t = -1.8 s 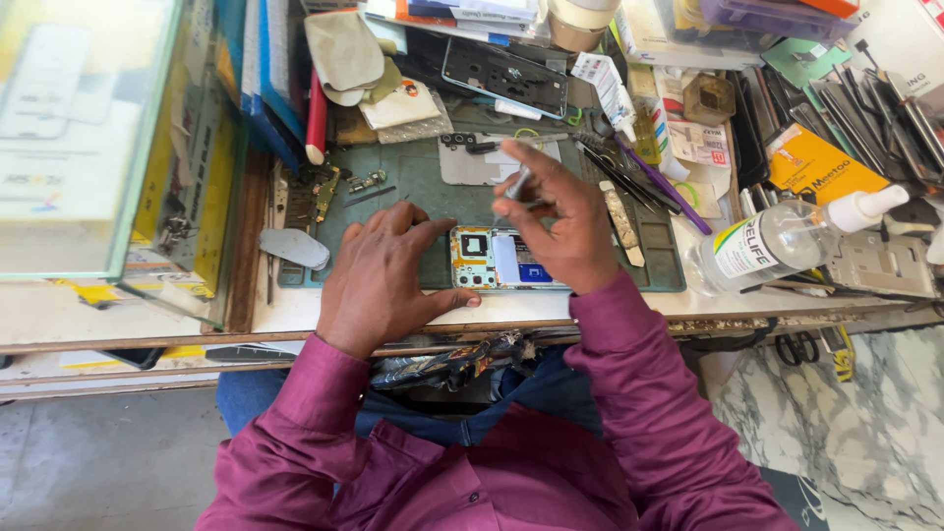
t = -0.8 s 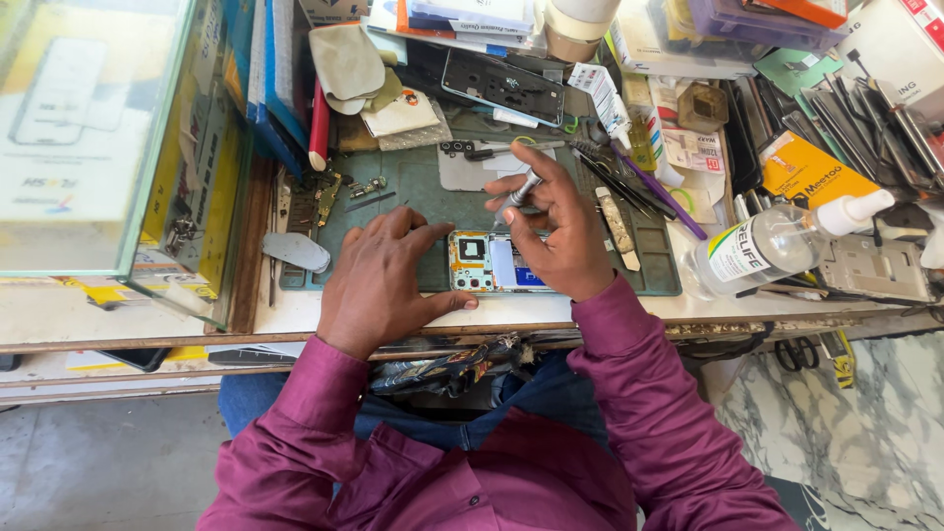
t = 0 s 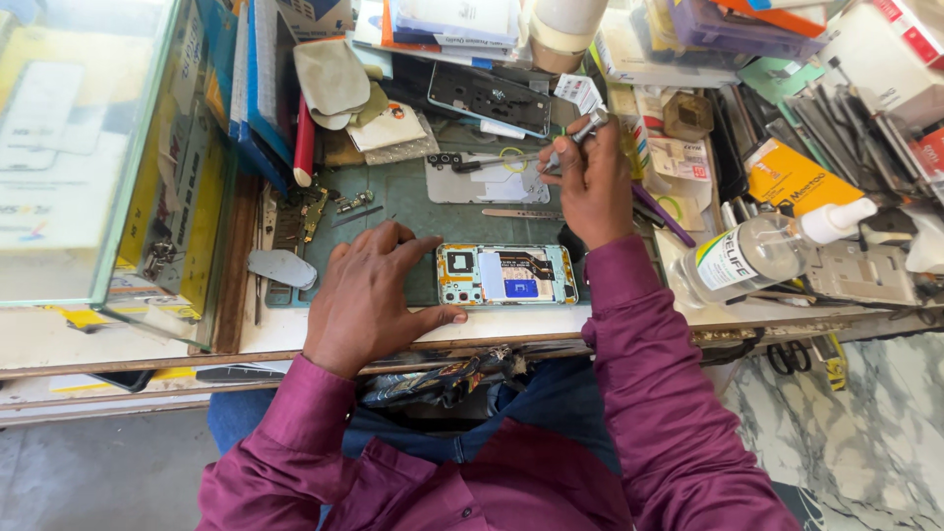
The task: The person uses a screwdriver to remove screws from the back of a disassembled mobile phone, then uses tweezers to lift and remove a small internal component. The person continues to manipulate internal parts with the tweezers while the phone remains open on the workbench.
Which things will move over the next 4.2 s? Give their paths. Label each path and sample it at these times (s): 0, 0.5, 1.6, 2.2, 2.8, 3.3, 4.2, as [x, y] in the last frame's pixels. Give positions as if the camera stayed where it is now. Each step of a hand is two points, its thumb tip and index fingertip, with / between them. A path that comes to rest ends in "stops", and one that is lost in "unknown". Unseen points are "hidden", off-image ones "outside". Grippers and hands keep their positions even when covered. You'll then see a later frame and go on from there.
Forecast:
silver precision screwdriver: [575, 140] [576, 146] [478, 266] [477, 265] [469, 254] [464, 255] [469, 244]
left hand: [460, 318]/[434, 237] [458, 318]/[435, 239] [459, 317]/[435, 237] [457, 322]/[434, 241] [458, 318]/[436, 242] [456, 319]/[426, 262] [460, 320]/[436, 245]
right hand: [560, 136]/[573, 129] [567, 135]/[579, 131] [454, 287]/[484, 224] [454, 283]/[483, 223] [463, 258]/[465, 206] [459, 271]/[458, 209] [452, 265]/[457, 192]

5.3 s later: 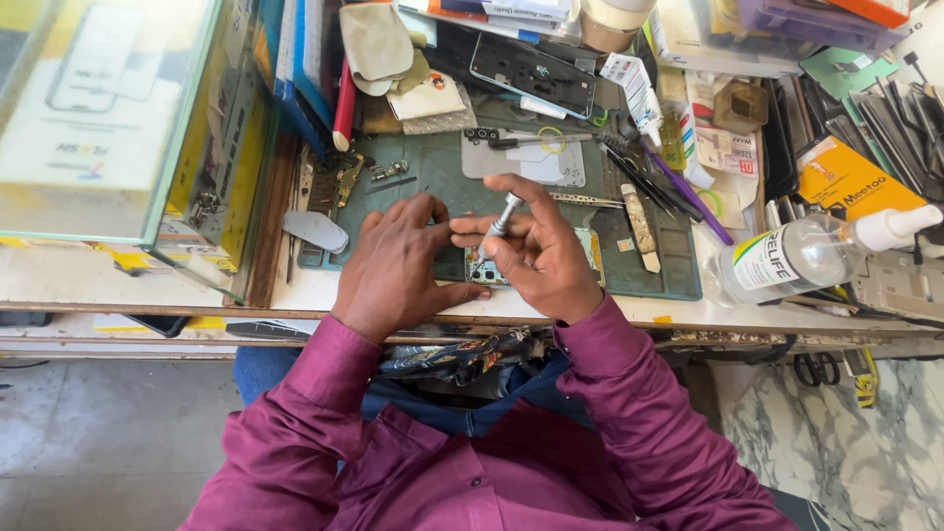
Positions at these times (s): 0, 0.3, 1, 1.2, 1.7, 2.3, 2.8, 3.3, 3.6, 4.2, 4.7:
silver precision screwdriver: [497, 230] [501, 232] [519, 234] [516, 235] [503, 250] [500, 234] [500, 238] stops
left hand: [482, 296]/[458, 234] [483, 296]/[469, 222] [482, 300]/[468, 221] [480, 300]/[469, 220] [479, 301]/[468, 221] [478, 267]/[490, 215] [506, 269]/[503, 216] [478, 242]/[454, 247] [458, 213]/[462, 240] [460, 229]/[478, 225] [465, 233]/[486, 241]
right hand: [490, 247]/[494, 181] [491, 248]/[501, 180] [503, 240]/[527, 180] [497, 243]/[521, 184] [499, 257]/[496, 211] [510, 245]/[493, 185] [489, 261]/[485, 194] [501, 279]/[491, 192] [505, 287]/[489, 190] [509, 284]/[492, 192] [504, 276]/[496, 182]

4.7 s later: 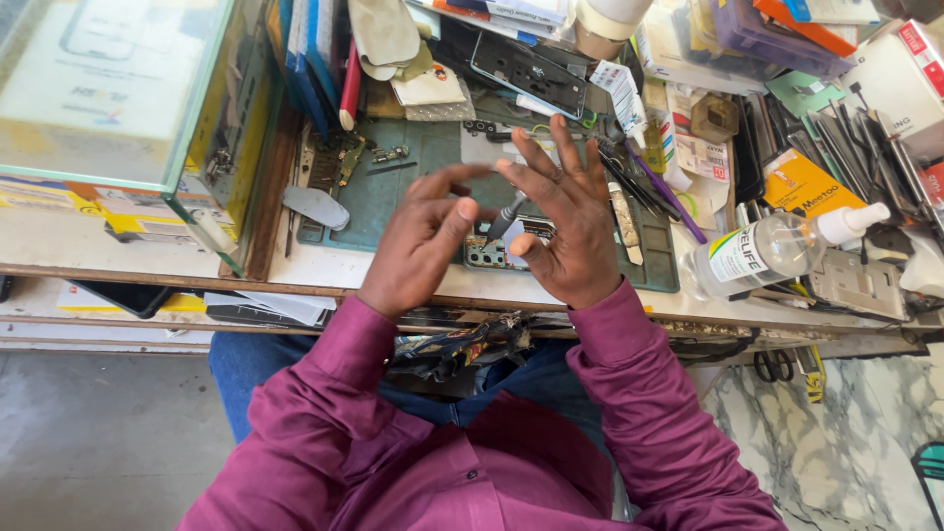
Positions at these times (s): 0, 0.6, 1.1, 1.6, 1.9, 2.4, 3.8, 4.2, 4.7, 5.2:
left hand: [474, 208]/[489, 221] [480, 212]/[491, 221] [449, 188]/[460, 193] [445, 188]/[457, 192] [445, 187]/[457, 191] [447, 190]/[459, 190] [433, 184]/[446, 178] [426, 184]/[429, 157] [481, 231]/[483, 219] [486, 234]/[482, 216]
right hand: [513, 246]/[502, 162] [510, 258]/[497, 171] [495, 231]/[503, 160] [490, 241]/[515, 164] [509, 231]/[538, 150] [507, 230]/[534, 156] [473, 235]/[494, 170] [475, 233]/[482, 170] [470, 223]/[494, 157] [474, 224]/[490, 165]

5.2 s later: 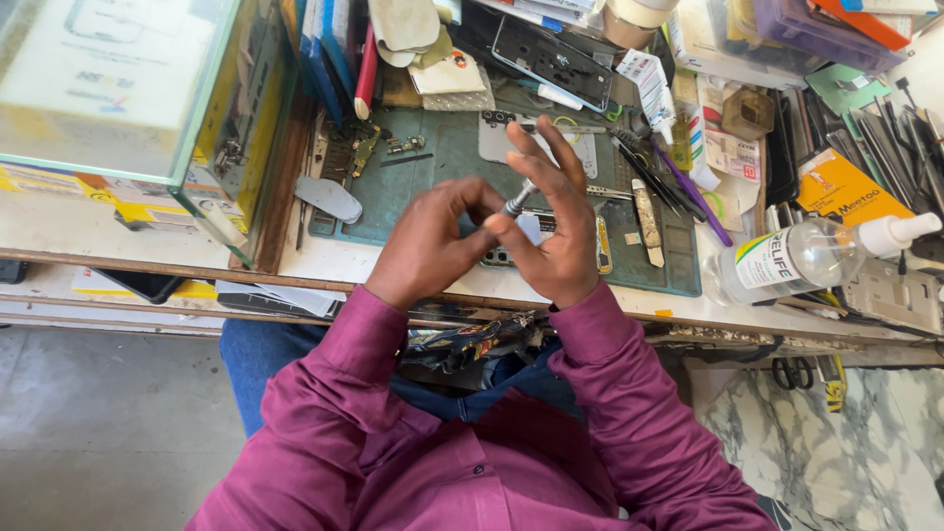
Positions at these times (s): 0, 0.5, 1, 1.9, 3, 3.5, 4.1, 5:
left hand: [502, 231]/[498, 212] [501, 233]/[485, 208] [504, 241]/[505, 204] [496, 239]/[513, 210] [458, 172]/[480, 205] [474, 186]/[498, 207] [481, 191]/[495, 210] [445, 168]/[463, 179]
right hand: [489, 221]/[510, 160] [492, 209]/[510, 158] [504, 207]/[512, 151] [497, 213]/[515, 160] [510, 215]/[519, 158] [504, 218]/[520, 155] [509, 219]/[518, 154] [498, 216]/[524, 145]

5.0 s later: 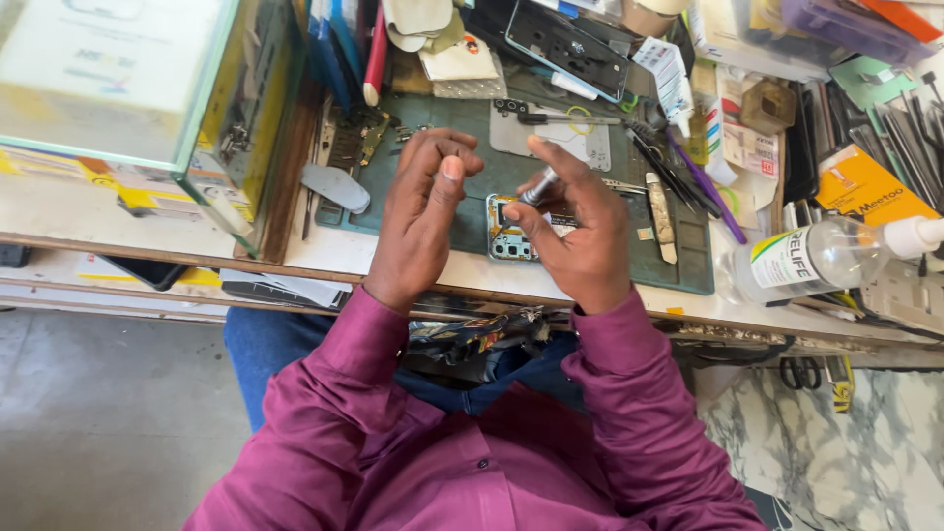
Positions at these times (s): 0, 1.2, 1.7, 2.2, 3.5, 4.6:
silver precision screwdriver: [533, 193] [547, 204] [544, 208] [544, 169] [517, 170] [526, 172]
left hand: [453, 159]/[471, 171] [471, 190]/[480, 180] [469, 187]/[479, 178] [486, 216]/[465, 184] [518, 263]/[472, 199] [522, 257]/[478, 198]
right hand: [506, 209]/[534, 137] [534, 223]/[570, 143] [533, 227]/[564, 149] [530, 189]/[566, 109] [493, 182]/[514, 131] [506, 188]/[520, 132]

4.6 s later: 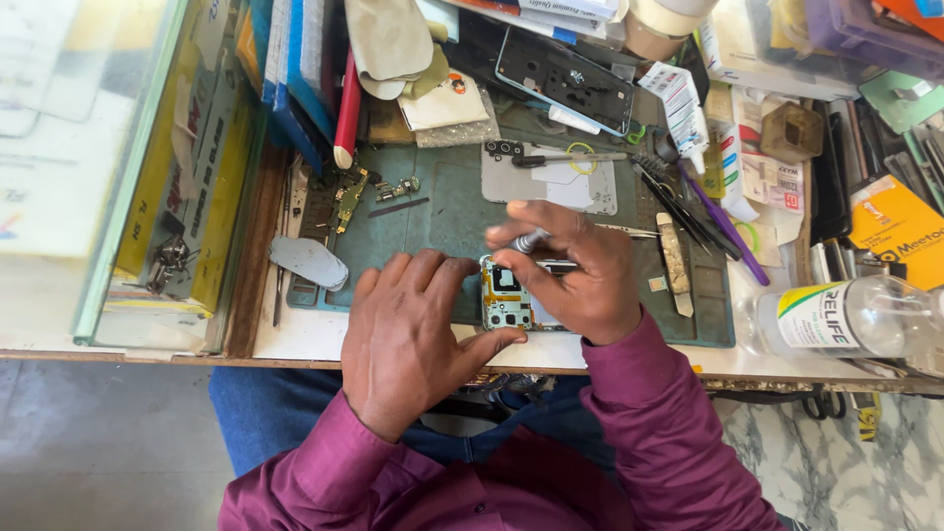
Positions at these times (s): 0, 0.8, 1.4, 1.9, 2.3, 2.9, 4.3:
left hand: [519, 339]/[469, 271] [445, 267]/[483, 240] [484, 291]/[496, 218] [477, 296]/[470, 201] [472, 308]/[485, 211] [476, 288]/[494, 218] [414, 234]/[450, 244]
right hand: [501, 258]/[514, 201] [518, 256]/[498, 206] [502, 253]/[501, 202] [506, 267]/[498, 208] [500, 254]/[504, 194] [502, 255]/[505, 198] [530, 260]/[507, 196]

